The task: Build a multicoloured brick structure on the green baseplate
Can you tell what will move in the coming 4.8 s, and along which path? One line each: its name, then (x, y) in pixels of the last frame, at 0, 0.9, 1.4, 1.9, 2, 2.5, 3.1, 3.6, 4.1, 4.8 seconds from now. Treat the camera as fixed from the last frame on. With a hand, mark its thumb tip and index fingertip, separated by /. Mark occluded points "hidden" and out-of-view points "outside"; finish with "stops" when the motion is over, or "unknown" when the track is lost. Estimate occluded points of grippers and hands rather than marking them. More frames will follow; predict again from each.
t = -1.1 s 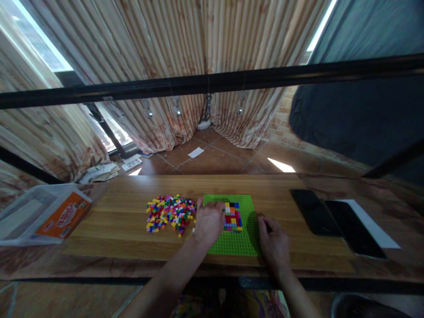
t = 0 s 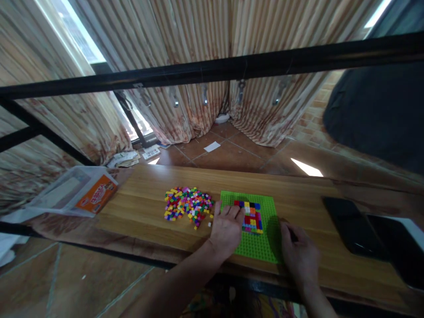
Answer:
left hand: (241, 219)/(244, 212) (213, 204)/(212, 202) (211, 204)/(213, 205) (212, 210)/(216, 208) (210, 210)/(215, 209) (208, 211)/(213, 208) (213, 211)/(219, 209) (237, 210)/(241, 209) (239, 207)/(242, 211) (238, 212)/(241, 209)

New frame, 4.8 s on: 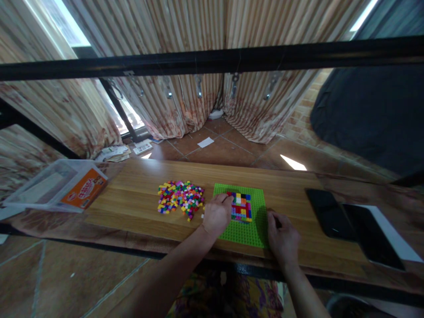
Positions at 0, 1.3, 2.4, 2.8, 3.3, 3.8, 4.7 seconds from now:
left hand: (230, 204)/(233, 201) (191, 212)/(189, 209) (190, 208)/(190, 208) (212, 206)/(216, 204) (225, 203)/(233, 200) (228, 202)/(232, 188) (228, 198)/(232, 188)

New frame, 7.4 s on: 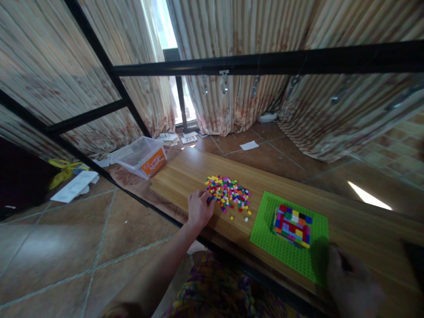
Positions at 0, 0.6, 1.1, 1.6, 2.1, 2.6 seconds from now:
left hand: (214, 200)/(213, 198) (220, 198)/(222, 200) (238, 201)/(234, 203) (236, 200)/(234, 199) (232, 204)/(234, 203) (232, 202)/(235, 201)

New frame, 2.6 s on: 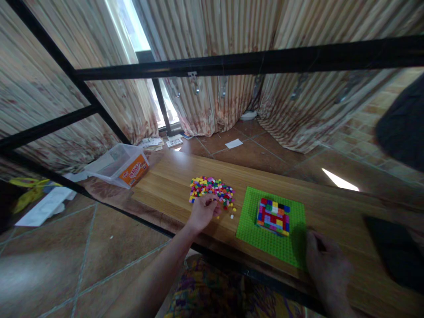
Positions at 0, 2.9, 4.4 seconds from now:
right hand: (309, 235)/(309, 235) (308, 236)/(309, 236) (238, 236)/(235, 237)

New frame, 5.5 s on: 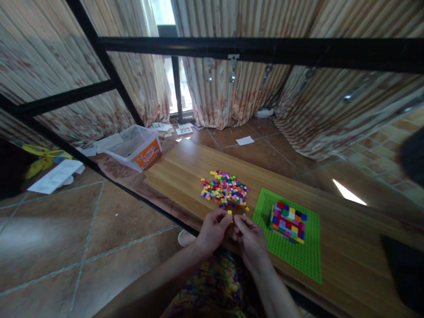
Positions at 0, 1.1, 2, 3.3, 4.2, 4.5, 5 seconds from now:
long yellow brick: hidden (216, 205) (216, 205) (228, 203) (215, 200) hidden hidden
left hand: (236, 216)/(233, 223) (204, 200)/(205, 193) (203, 199)/(207, 198) (228, 207)/(229, 207) (216, 200)/(217, 198) (206, 194)/(211, 192) (208, 203)/(216, 198)
right hand: (235, 215)/(233, 220) (236, 208)/(233, 204) (235, 213)/(230, 211) (234, 202)/(232, 202) (234, 198)/(233, 198) (235, 196)/(230, 194) (233, 196)/(229, 195)

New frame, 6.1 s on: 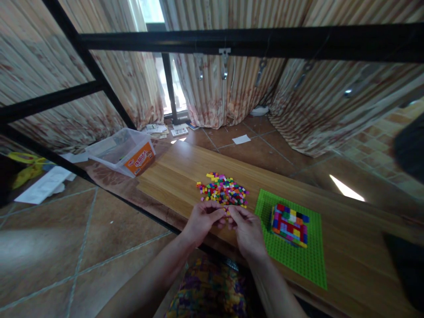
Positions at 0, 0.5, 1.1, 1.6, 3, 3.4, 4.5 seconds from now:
pink brick: hidden hidden hidden hidden (223, 177) (225, 178) (225, 203)
left hand: (229, 209)/(226, 212) (224, 207)/(220, 205) (228, 211)/(226, 211) (206, 203)/(211, 203) (211, 179)/(210, 171) (218, 182)/(222, 179) (234, 205)/(231, 207)
right hand: (231, 206)/(227, 210) (230, 201)/(225, 200) (226, 207)/(223, 211) (232, 196)/(230, 197) (224, 180)/(219, 178) (226, 179)/(222, 178) (229, 202)/(228, 209)

